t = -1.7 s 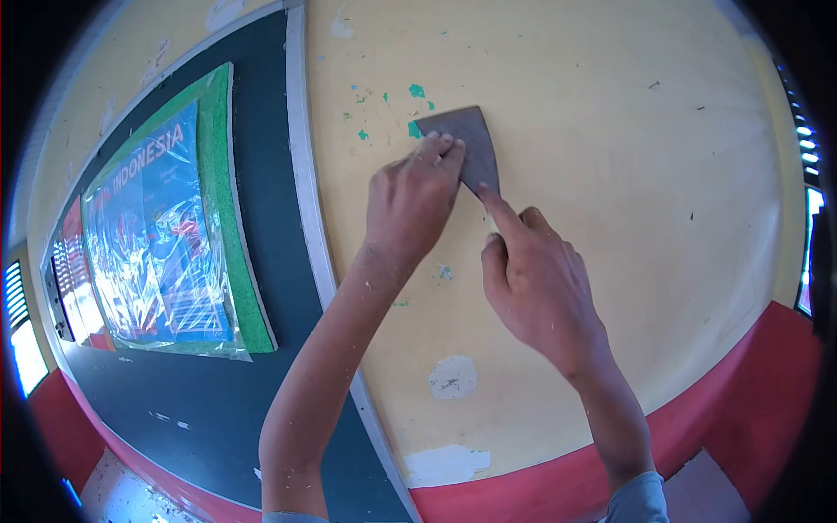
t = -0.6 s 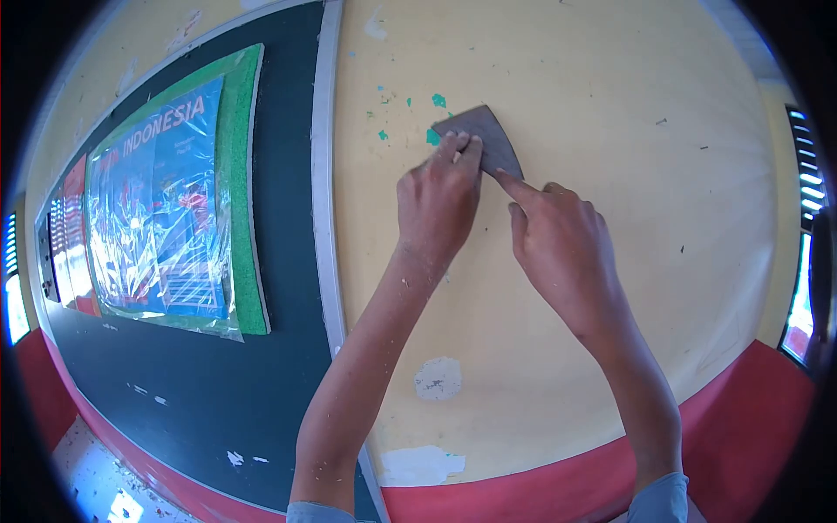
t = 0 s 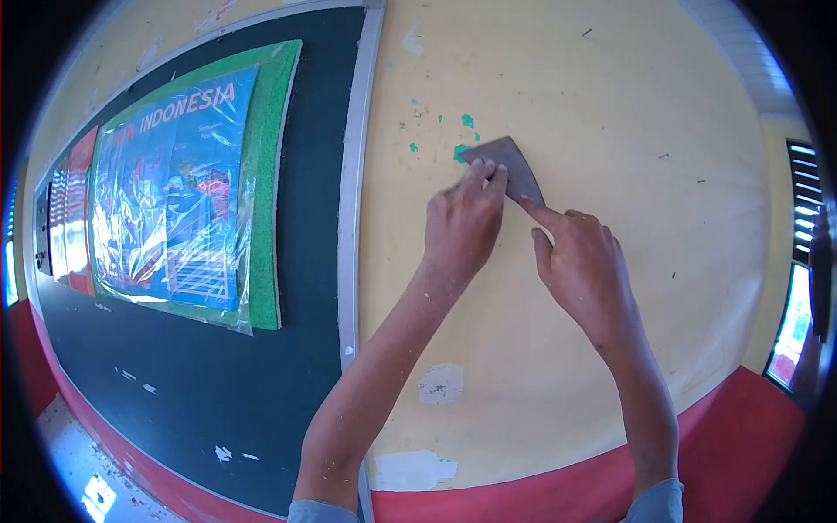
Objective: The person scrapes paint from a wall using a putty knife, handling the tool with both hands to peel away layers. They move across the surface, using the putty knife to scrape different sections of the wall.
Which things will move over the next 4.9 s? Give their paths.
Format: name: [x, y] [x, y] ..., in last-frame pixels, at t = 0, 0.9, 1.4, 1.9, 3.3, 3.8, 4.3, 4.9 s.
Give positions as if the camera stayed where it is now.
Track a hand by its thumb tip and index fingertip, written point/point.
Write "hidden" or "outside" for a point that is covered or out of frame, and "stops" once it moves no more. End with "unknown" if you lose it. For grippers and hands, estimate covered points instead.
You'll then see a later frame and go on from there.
metal putty knife with cream handle: [526, 192] [532, 214] [527, 208] [527, 196] [538, 175] [540, 175] [536, 174] [534, 164]
left hand: [489, 195]/[496, 173] [490, 212]/[499, 188] [488, 210]/[499, 187] [491, 198]/[500, 176] [498, 183]/[506, 157] [504, 178]/[510, 158] [505, 178]/[509, 158] [494, 175]/[501, 145]
right hand: [549, 231]/[534, 209] [549, 258]/[536, 228] [548, 251]/[536, 221] [544, 240]/[532, 211] [553, 221]/[541, 189] [558, 217]/[546, 193] [556, 216]/[541, 190] [558, 207]/[545, 179]

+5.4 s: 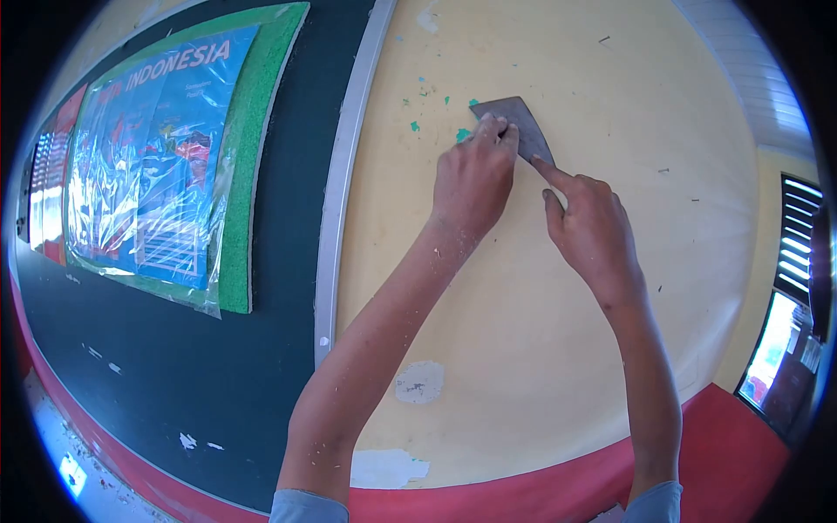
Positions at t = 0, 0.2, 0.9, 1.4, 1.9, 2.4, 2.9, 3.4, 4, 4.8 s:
metal putty knife with cream handle: [536, 149] [545, 159] [546, 158] [541, 157] [530, 148] [539, 169] [545, 171] [537, 161] [542, 170] [594, 273]
left hand: [499, 151]/[506, 130] [505, 165]/[512, 144] [506, 160]/[513, 138] [503, 160]/[510, 135] [488, 156]/[498, 129] [505, 173]/[510, 146] [510, 176]/[517, 152] [501, 163]/[507, 140] [503, 175]/[512, 152] [532, 249]/[531, 187]
right hand: [558, 200]/[544, 171] [566, 208]/[551, 180] [566, 204]/[552, 173] [563, 205]/[549, 175] [551, 201]/[539, 173] [557, 218]/[545, 185] [565, 222]/[551, 184] [555, 213]/[545, 182] [557, 223]/[548, 189] [599, 319]/[600, 290]

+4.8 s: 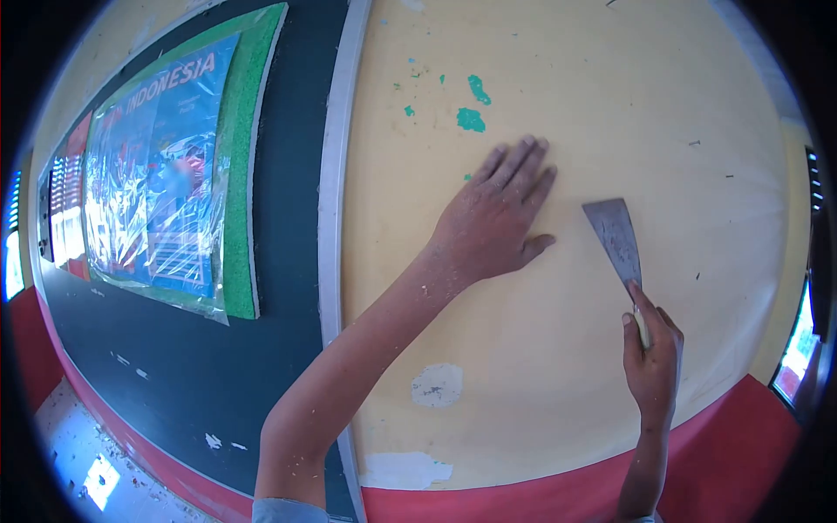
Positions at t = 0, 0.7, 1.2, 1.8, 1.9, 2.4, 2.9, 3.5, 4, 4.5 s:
metal putty knife with cream handle: [625, 263] [523, 110] [524, 107] [516, 108] [520, 109] [522, 117] [517, 111] [510, 108] [510, 108] [517, 118]
left hand: [554, 238]/[548, 167] [493, 121]/[493, 94] [497, 123]/[498, 92] [499, 130]/[494, 92] [497, 131]/[492, 91] [497, 138]/[494, 99] [495, 140]/[494, 101] [494, 145]/[489, 95] [499, 149]/[493, 95] [501, 159]/[498, 101]
right hand: [631, 317]/[632, 283] [548, 152]/[537, 133] [548, 147]/[535, 121] [538, 152]/[525, 125] [541, 156]/[528, 134] [542, 169]/[531, 144] [540, 152]/[527, 128] [531, 153]/[521, 127] [525, 148]/[516, 120] [527, 163]/[520, 135]

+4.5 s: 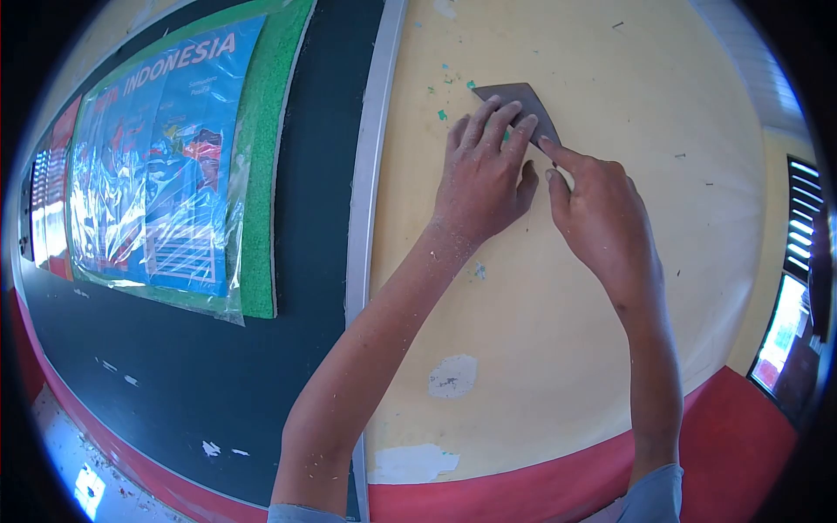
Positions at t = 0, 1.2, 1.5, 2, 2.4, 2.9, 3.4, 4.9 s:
metal putty knife with cream handle: [545, 133] [542, 154] [526, 181] [512, 170] [501, 155] [501, 166] [443, 219] [419, 176]
left hand: [524, 167]/[529, 116] [518, 177]/[529, 143] [504, 187]/[511, 169] [487, 170]/[494, 155] [486, 167]/[488, 148] [479, 172]/[489, 155] [414, 199]/[448, 184] [405, 164]/[438, 144]
right hand: [556, 174]/[547, 148] [552, 197]/[546, 172] [536, 233]/[529, 204] [531, 219]/[522, 191] [519, 203]/[512, 174] [507, 225]/[509, 184] [423, 267]/[396, 253] [376, 185]/[332, 209]

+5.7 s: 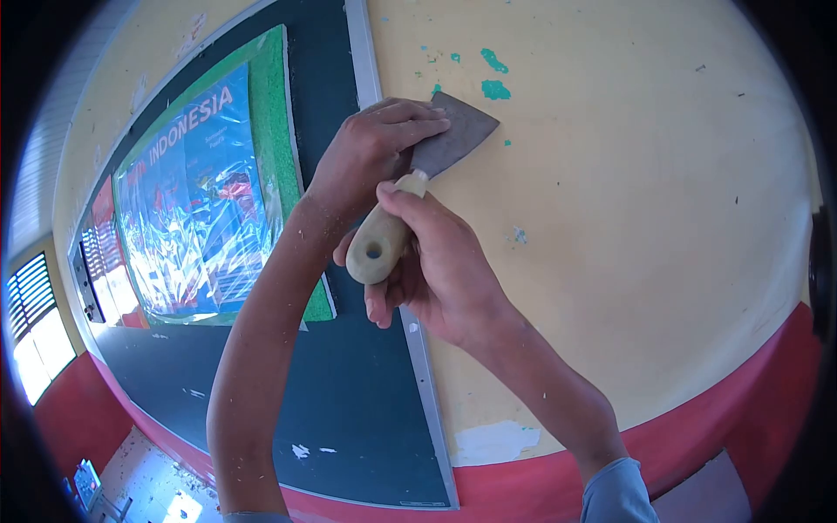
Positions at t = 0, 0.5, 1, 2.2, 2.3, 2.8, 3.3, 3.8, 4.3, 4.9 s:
metal putty knife with cream handle: [430, 160] [482, 211] [542, 101] [514, 44] [520, 40] [523, 44] [523, 45] [527, 52] [533, 62] [511, 81]
left hand: [416, 144]/[443, 121] [443, 196]/[462, 164] [534, 161]/[510, 101] [541, 146]/[514, 118] [540, 145]/[514, 119] [540, 150]/[512, 125] stops
right hand: [389, 181]/[371, 204] [485, 266]/[489, 230] [582, 130]/[559, 93] [549, 49]/[524, 31] [552, 45]/[526, 27] [552, 49]/[523, 28] [550, 53]/[519, 32] [547, 57]/[522, 37] [558, 68]/[548, 45] [544, 92]/[536, 73]

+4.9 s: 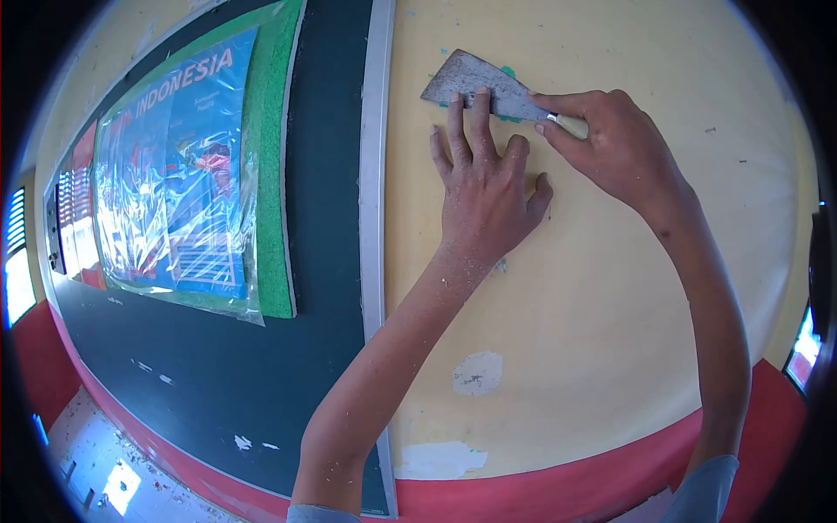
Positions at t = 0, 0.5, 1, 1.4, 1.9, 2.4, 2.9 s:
metal putty knife with cream handle: [527, 106] [563, 132] [528, 122] [541, 125] [542, 142] [569, 384] [531, 462]
left hand: [539, 179]/[520, 157] [544, 194]/[528, 170] [536, 183]/[523, 151] [540, 194]/[528, 167] [539, 210]/[540, 164] [505, 131]/[451, 68] [578, 237]/[574, 158]
right hand: [560, 125]/[555, 104] [587, 153]/[581, 130] [546, 151]/[547, 132] [560, 145]/[562, 132] [562, 172]/[565, 156] [572, 416]/[580, 393] [531, 487]/[530, 478]

